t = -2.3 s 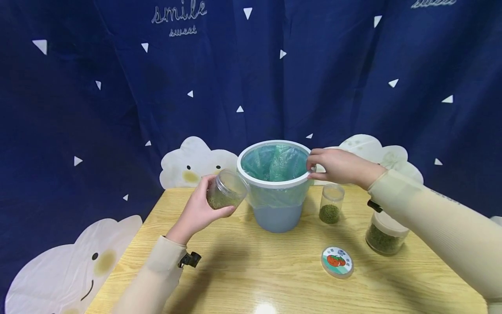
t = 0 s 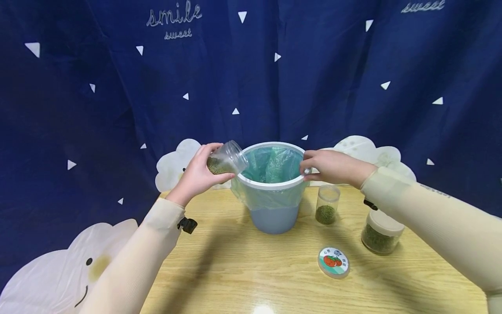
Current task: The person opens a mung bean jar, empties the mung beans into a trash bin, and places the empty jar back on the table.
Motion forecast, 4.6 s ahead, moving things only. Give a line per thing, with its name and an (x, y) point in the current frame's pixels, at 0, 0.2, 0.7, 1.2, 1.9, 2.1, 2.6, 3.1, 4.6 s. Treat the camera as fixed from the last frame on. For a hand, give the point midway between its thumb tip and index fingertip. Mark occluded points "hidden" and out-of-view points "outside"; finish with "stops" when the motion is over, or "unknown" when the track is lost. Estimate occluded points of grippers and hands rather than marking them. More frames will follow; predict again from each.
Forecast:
clear open plastic jar: (227, 160) (228, 159) (230, 158) (231, 158) (234, 159) (236, 159) (237, 158) stops
left hand: (231, 161) (229, 161) (231, 160) (233, 159) (236, 158) (237, 157) (238, 156) stops

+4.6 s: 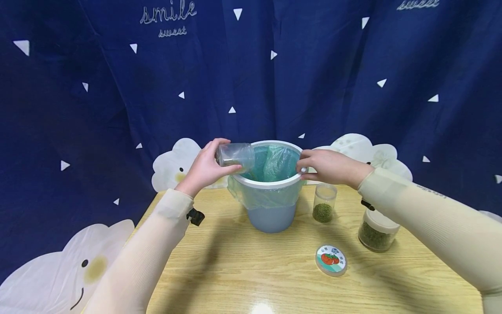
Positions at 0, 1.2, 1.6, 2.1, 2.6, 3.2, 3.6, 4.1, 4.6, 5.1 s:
clear open plastic jar: (236, 157) (237, 157) (238, 157) (238, 156) (239, 156) (243, 157) (248, 158) (255, 161) (254, 158) (249, 156)
left hand: (237, 155) (236, 154) (236, 153) (238, 150) (239, 148) (244, 148) (251, 150) (261, 155) (258, 151) (252, 151)

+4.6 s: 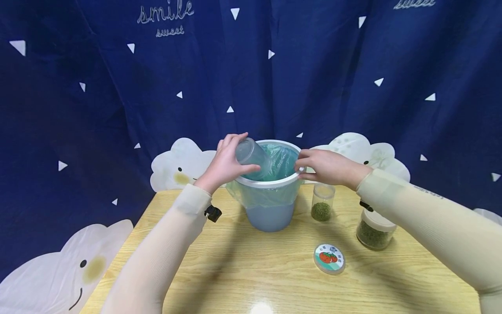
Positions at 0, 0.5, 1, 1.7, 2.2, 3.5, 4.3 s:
clear open plastic jar: (252, 157) (247, 155) (246, 153) (241, 154) (236, 152) (216, 183) (218, 213)
left hand: (256, 150) (250, 150) (244, 152) (241, 154) (235, 156) (218, 187) (221, 214)
right hand: (300, 176) (299, 176) (300, 176) (300, 176) (300, 177) (326, 199) (326, 231)

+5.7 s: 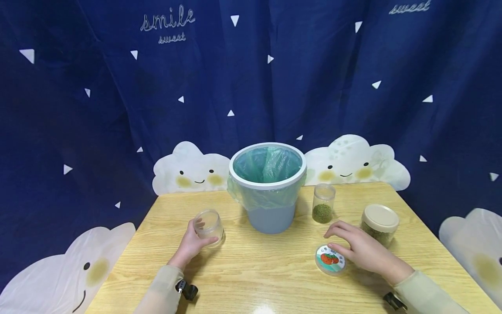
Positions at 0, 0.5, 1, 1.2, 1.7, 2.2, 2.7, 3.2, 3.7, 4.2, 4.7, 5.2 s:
right hand: (328, 242) (329, 243) (328, 244) (327, 246) (330, 242) (341, 231) (354, 216) (367, 206) (367, 208) stops

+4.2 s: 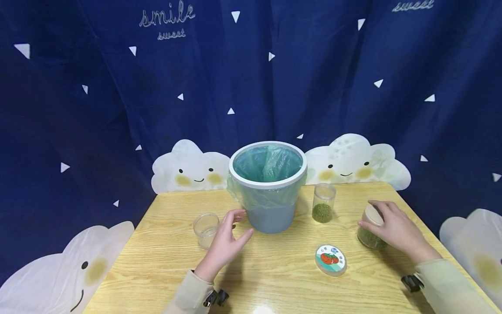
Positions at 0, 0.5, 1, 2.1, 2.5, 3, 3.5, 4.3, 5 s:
wide jar of mung beans: (374, 229) (374, 228) (373, 228) (372, 217) (368, 205) (359, 197) (343, 193) (313, 193) (292, 203)
beige screw lid: (376, 214) (376, 214) (376, 213) (376, 200) (373, 190) (367, 181) (350, 177) (320, 178) (305, 191)
left hand: (251, 221) (251, 220) (249, 218) (244, 206) (244, 201) (246, 195) (253, 194) (270, 196) (285, 203)
right hand: (366, 211) (366, 212) (366, 211) (366, 198) (364, 187) (355, 178) (338, 174) (308, 174) (294, 187)

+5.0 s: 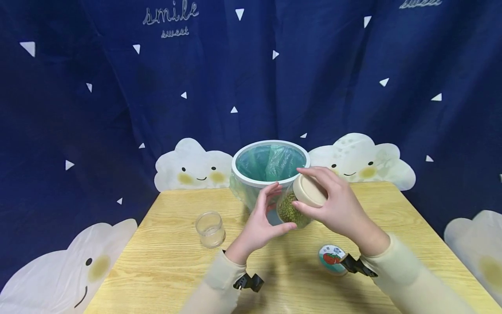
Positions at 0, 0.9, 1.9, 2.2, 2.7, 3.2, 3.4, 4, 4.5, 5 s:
wide jar of mung beans: (299, 204) (293, 219) (290, 231) (289, 232) (287, 234) (287, 237) (286, 238) (285, 242) (285, 246) (286, 248)
beige screw lid: (310, 191) (302, 208) (299, 220) (300, 221) (301, 224) (300, 227) (300, 227) (298, 232) (300, 237) (300, 239)
left hand: (288, 203) (299, 221) (297, 231) (295, 232) (292, 233) (292, 237) (292, 238) (292, 243) (293, 246) (293, 250)
right hand: (298, 187) (289, 205) (287, 217) (288, 220) (291, 223) (291, 225) (291, 226) (289, 231) (290, 238) (291, 242)

